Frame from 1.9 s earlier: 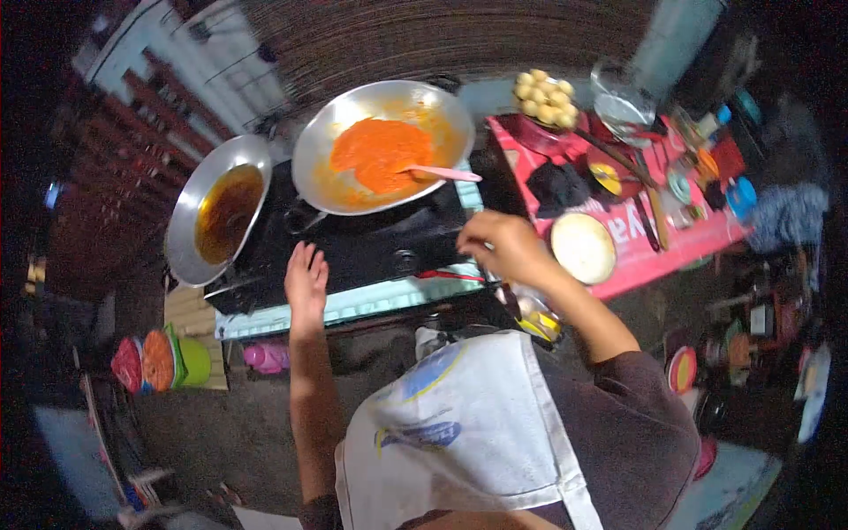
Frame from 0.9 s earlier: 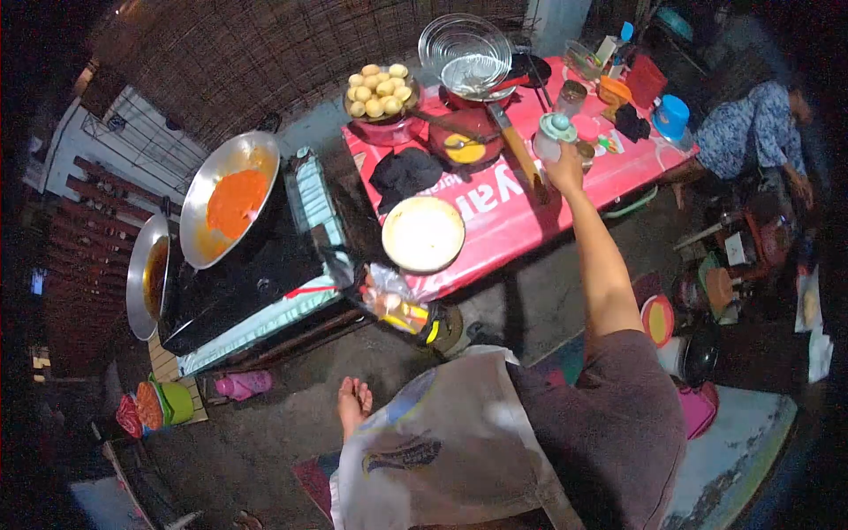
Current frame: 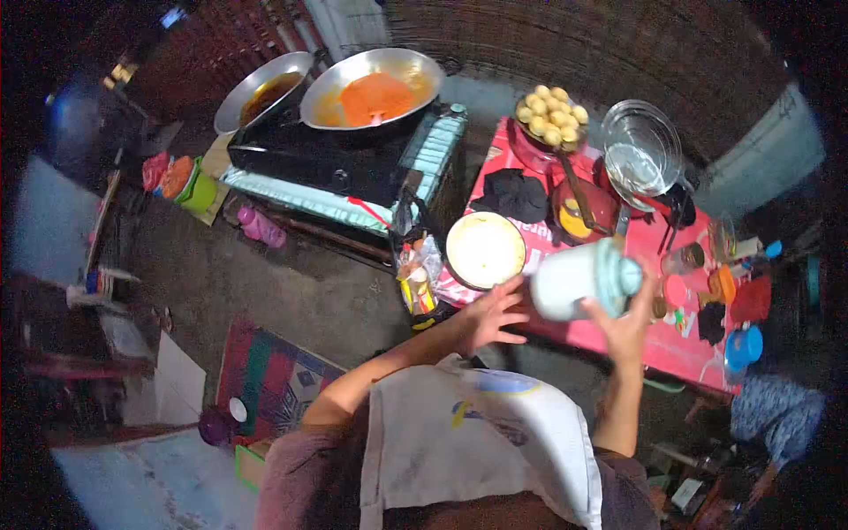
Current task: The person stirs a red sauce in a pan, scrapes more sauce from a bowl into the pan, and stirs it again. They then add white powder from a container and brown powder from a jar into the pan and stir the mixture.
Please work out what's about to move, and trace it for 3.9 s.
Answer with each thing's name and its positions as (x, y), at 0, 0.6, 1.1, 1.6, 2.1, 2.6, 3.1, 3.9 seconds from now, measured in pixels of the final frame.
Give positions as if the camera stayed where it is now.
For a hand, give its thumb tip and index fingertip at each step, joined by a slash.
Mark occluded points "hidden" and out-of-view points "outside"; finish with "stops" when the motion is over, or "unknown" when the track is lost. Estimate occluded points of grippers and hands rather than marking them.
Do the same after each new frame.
white plastic powder container: (571, 282) (389, 263) (324, 204) (316, 184) (320, 181) (319, 182) (311, 184) (287, 169)
mint green container lid: (619, 276) (429, 247) (358, 175) (347, 155) (351, 153) (350, 155) (337, 155) (319, 155)
small blue plastic spoon: hidden hidden (328, 200) (302, 164) (310, 171) (306, 177) (329, 145) (305, 87)
left hand: (496, 282)/(525, 284) (369, 246)/(407, 242) (283, 196)/(326, 183) (282, 176)/(323, 169) (290, 173)/(327, 164) (289, 176)/(325, 166) (279, 182)/(315, 171) (259, 172)/(289, 162)
right hand: (585, 301)/(632, 258) (417, 221)/(426, 218) (346, 156)/(351, 153) (327, 167)/(321, 159) (331, 172)/(324, 164) (324, 170)/(325, 167) (345, 136)/(348, 137) (321, 74)/(321, 72)

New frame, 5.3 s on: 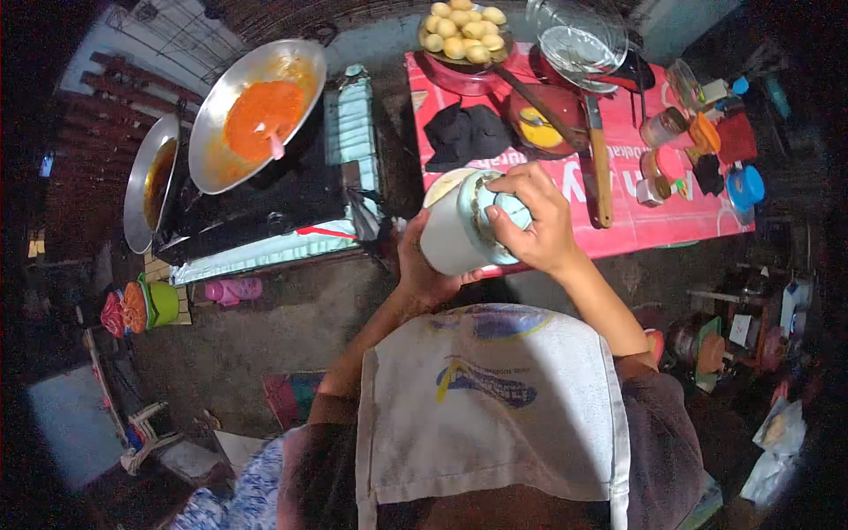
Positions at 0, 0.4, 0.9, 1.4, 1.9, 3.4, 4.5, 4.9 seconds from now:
white plastic powder container: (458, 231) (552, 232) (553, 239) (669, 184) (633, 150) (618, 152) stops
mint green container lid: (500, 215) (610, 224) (612, 224) (702, 177) (646, 137) (632, 142) stops
clear jar of brown powder: (657, 167) (657, 167) (657, 167) (657, 167) (657, 167) (466, 216) (389, 251) (390, 249)
pink jar lid: (670, 162) (670, 162) (670, 162) (670, 162) (670, 162) (486, 220) (338, 249) (339, 243)
small translucent spoon: hidden hidden hidden hidden hidden (449, 261) (305, 311) (306, 311)
left hand: (420, 206)/(471, 201) (526, 207)/(559, 206) (534, 211)/(563, 209) (602, 242)/(598, 230) (574, 271)/(576, 259) (373, 280)/(432, 228) (283, 325)/(323, 259) (280, 314)/(322, 251)
right hand: (495, 210)/(498, 189) (607, 216)/(611, 197) (614, 225)/(618, 198) (677, 188)/(712, 163) (632, 148)/(651, 126) (502, 235)/(446, 182) (344, 313)/(325, 298) (338, 316)/(324, 305)

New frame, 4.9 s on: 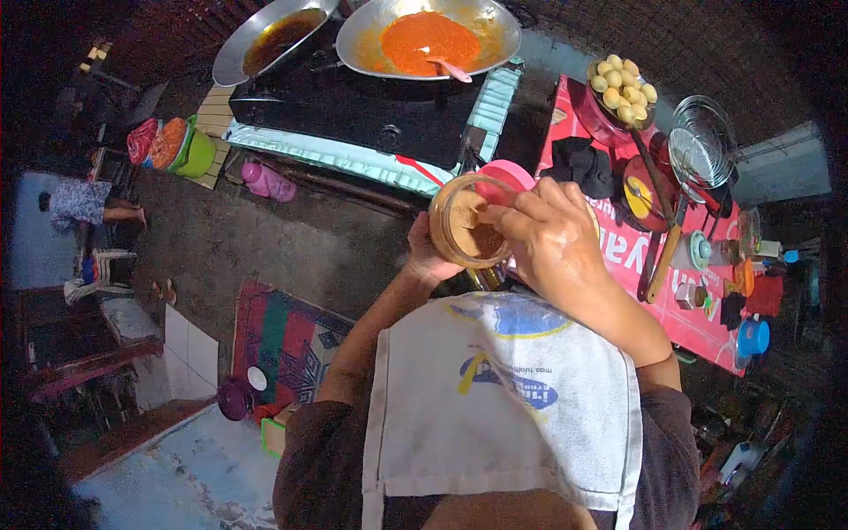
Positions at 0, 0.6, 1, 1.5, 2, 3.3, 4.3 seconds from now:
clear jar of brown powder: (473, 221) (460, 214) (452, 209) (442, 203) (387, 202) (396, 193) (497, 221)
pink jar lid: (506, 182) (482, 170) (466, 163) (446, 155) (373, 156) (376, 149) (593, 207)
small translucent spoon: (480, 215) (461, 213) (447, 211) (432, 180) outside (439, 0) (540, 216)
right hand: (513, 236)/(505, 219) (498, 223)/(487, 212) (479, 222)/(469, 209) (474, 180)/(469, 173) (462, 1)/outside (460, 8)/(451, 1) (597, 200)/(585, 171)

